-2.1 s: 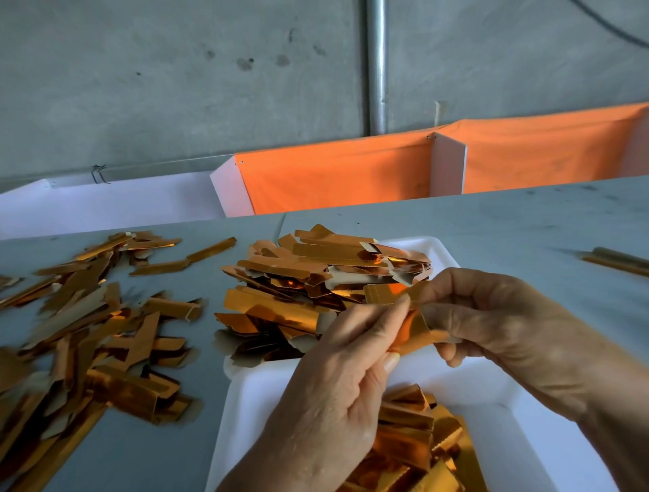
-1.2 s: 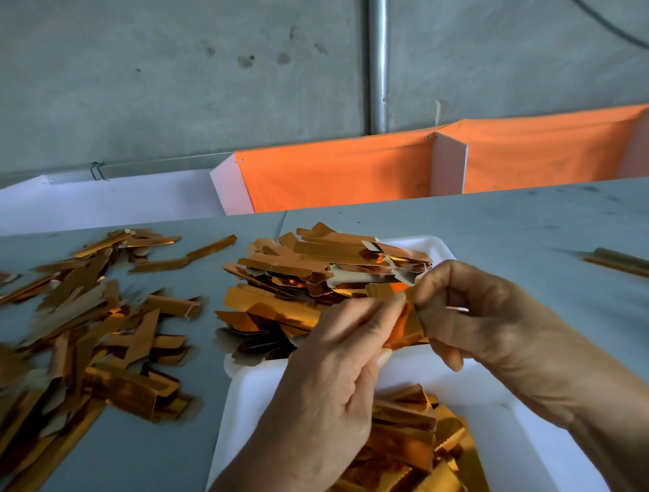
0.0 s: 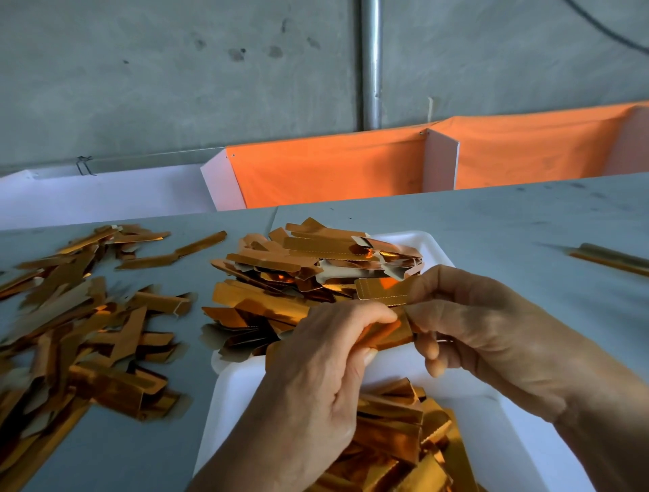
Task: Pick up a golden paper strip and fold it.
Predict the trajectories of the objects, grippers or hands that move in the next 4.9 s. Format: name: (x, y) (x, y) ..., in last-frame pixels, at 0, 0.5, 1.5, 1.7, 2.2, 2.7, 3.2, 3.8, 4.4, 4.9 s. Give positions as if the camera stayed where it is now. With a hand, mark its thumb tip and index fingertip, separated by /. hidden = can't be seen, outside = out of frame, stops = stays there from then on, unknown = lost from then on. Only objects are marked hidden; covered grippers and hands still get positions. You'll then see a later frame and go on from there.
golden paper strip: (383, 334) (387, 336) (349, 292) (348, 305) (380, 323) (373, 331) (380, 340) (383, 336) (368, 329) (361, 331)
left hand: (384, 347)/(416, 315) (381, 347)/(416, 305) (377, 302)/(345, 266) (360, 315)/(350, 269) (403, 324)/(417, 289) (406, 335)/(399, 287) (384, 326)/(406, 330) (378, 316)/(408, 304) (365, 313)/(374, 299) (358, 312)/(364, 295)
right hand: (392, 316)/(401, 316) (406, 312)/(396, 301) (368, 375)/(381, 352) (336, 400)/(352, 365) (403, 287)/(392, 294) (376, 316)/(379, 319) (380, 314)/(372, 331) (379, 312)/(368, 325) (376, 304)/(368, 303) (380, 315)/(364, 307)

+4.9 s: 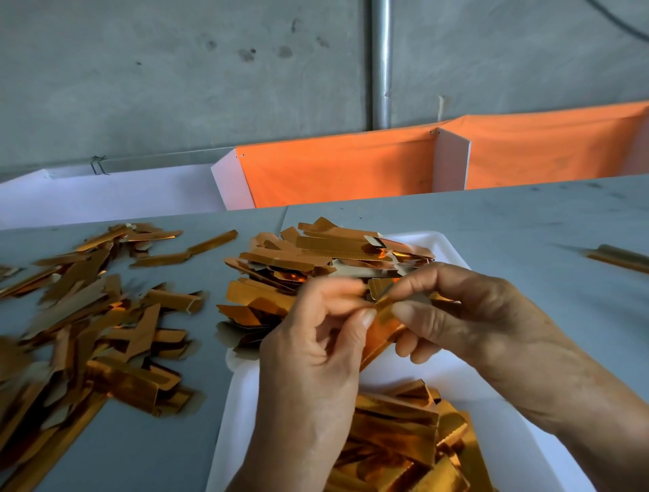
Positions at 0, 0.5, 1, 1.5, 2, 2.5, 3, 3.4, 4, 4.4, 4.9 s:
golden paper strip: (379, 331) (373, 329) (373, 326) (378, 340) (378, 341) (386, 341) (396, 340) (394, 345) (390, 354) (397, 439) (397, 439)
golden paper strip: (393, 287) (393, 287) (393, 287) (393, 287) (393, 287) (393, 287) (393, 287) (393, 287) (393, 287) (393, 287) (422, 302)
left hand: (375, 311)/(382, 295) (423, 348)/(395, 304) (414, 348)/(395, 302) (419, 367)/(407, 312) (418, 367)/(409, 315) (423, 364)/(418, 325) (432, 361)/(426, 327) (428, 360)/(425, 327) (422, 375)/(409, 343) (441, 385)/(408, 378) (413, 365)/(400, 366)
right hand: (399, 315)/(382, 307) (402, 306)/(385, 311) (407, 317)/(405, 311) (413, 332)/(411, 321) (418, 329)/(406, 314) (410, 342)/(408, 330) (432, 339)/(419, 326) (427, 324)/(419, 320) (404, 344)/(411, 343) (407, 302)/(408, 309) (375, 319)/(399, 343)

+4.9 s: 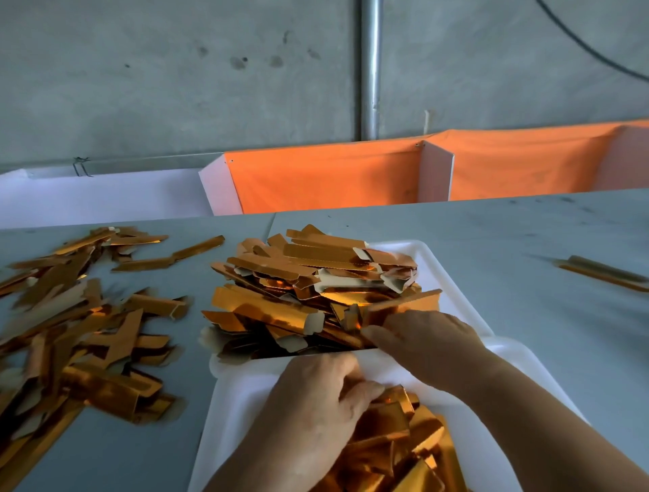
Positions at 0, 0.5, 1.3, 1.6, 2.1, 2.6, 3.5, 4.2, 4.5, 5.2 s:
golden paper strip: (401, 307) (386, 295) (362, 304) (365, 323) (374, 326) (358, 323) (354, 328) (363, 324) (370, 329) (376, 339)
left hand: (392, 367)/(380, 370) (391, 364)/(380, 373) (372, 321)/(378, 302) (363, 325)/(370, 311) (365, 328)/(380, 332) (346, 328)/(371, 304) (365, 329)/(355, 271) (386, 333)/(358, 264) (392, 337)/(375, 273) (394, 345)/(376, 279)
right hand: (357, 324)/(380, 348) (344, 338)/(366, 308) (383, 292)/(356, 289) (400, 275)/(388, 262) (385, 297)/(385, 282) (377, 305)/(388, 302) (373, 311)/(367, 321) (376, 305)/(364, 321) (380, 322)/(369, 337) (383, 337)/(365, 344)

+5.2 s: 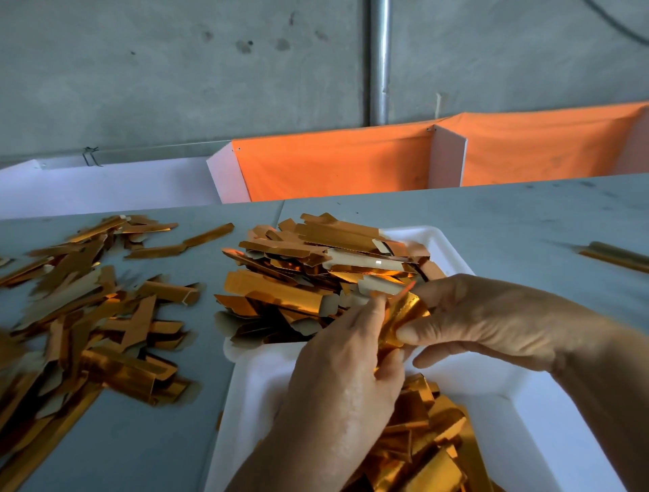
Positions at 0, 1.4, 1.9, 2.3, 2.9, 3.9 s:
golden paper strip: (400, 323) (405, 337) (405, 330) (400, 328) (398, 326) (375, 316)
left hand: (411, 330)/(393, 264) (397, 314)/(408, 318) (397, 315)/(407, 299) (394, 310)/(407, 311) (397, 310)/(405, 305) (408, 331)/(399, 295)
right hand: (401, 322)/(382, 329) (413, 298)/(397, 293) (418, 313)/(400, 292) (418, 305)/(407, 301) (413, 302)/(406, 301) (411, 326)/(398, 286)

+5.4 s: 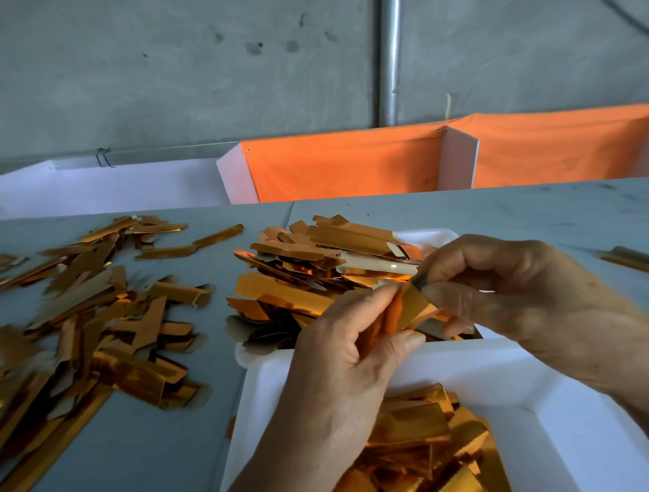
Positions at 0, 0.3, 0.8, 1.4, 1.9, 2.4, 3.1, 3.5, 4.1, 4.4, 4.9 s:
golden paper strip: (399, 314) (400, 310) (408, 315) (416, 317) (415, 324) (416, 319) (417, 330) (429, 326) (416, 320) (407, 319) (405, 325)
left hand: (432, 337)/(434, 283) (435, 330)/(439, 277) (431, 341)/(431, 275) (432, 345)/(439, 278) (437, 349)/(449, 280) (440, 348)/(440, 272) (432, 350)/(447, 275) (457, 355)/(456, 272) (439, 343)/(441, 277) (432, 344)/(441, 284) (411, 343)/(445, 256)
right hand: (433, 298)/(421, 298) (433, 307)/(422, 306) (430, 294)/(432, 299) (448, 305)/(421, 286) (443, 319)/(431, 308) (445, 309)/(434, 296) (432, 316)/(429, 308) (463, 309)/(435, 297) (445, 312)/(430, 300) (437, 312)/(430, 308) (420, 305)/(406, 323)

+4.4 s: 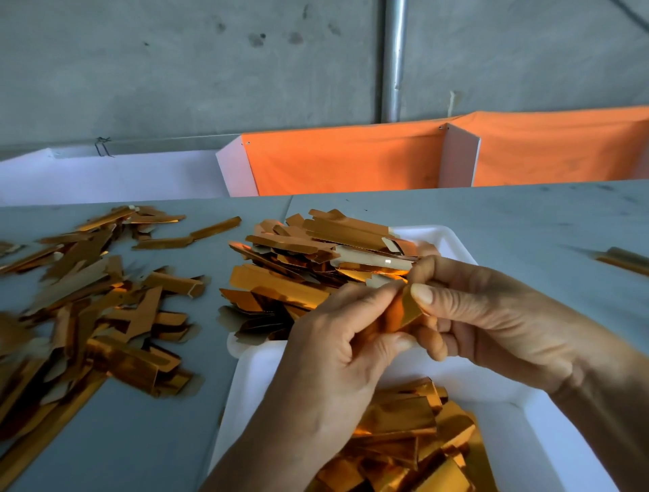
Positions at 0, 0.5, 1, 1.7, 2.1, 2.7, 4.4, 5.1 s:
golden paper strip: (396, 311) (394, 318) (344, 273) (381, 286) (402, 300) (413, 319) (407, 319) (412, 327)
left hand: (421, 337)/(432, 278) (402, 336)/(436, 249) (376, 272)/(326, 215) (393, 315)/(413, 250) (420, 319)/(434, 257) (422, 314)/(440, 286) (432, 335)/(436, 266) (437, 352)/(438, 270)
right hand: (425, 305)/(421, 301) (409, 298)/(396, 316) (383, 353)/(396, 329) (417, 246)/(414, 263) (431, 288)/(417, 270) (427, 288)/(439, 294) (448, 285)/(453, 279) (433, 316)/(433, 303)

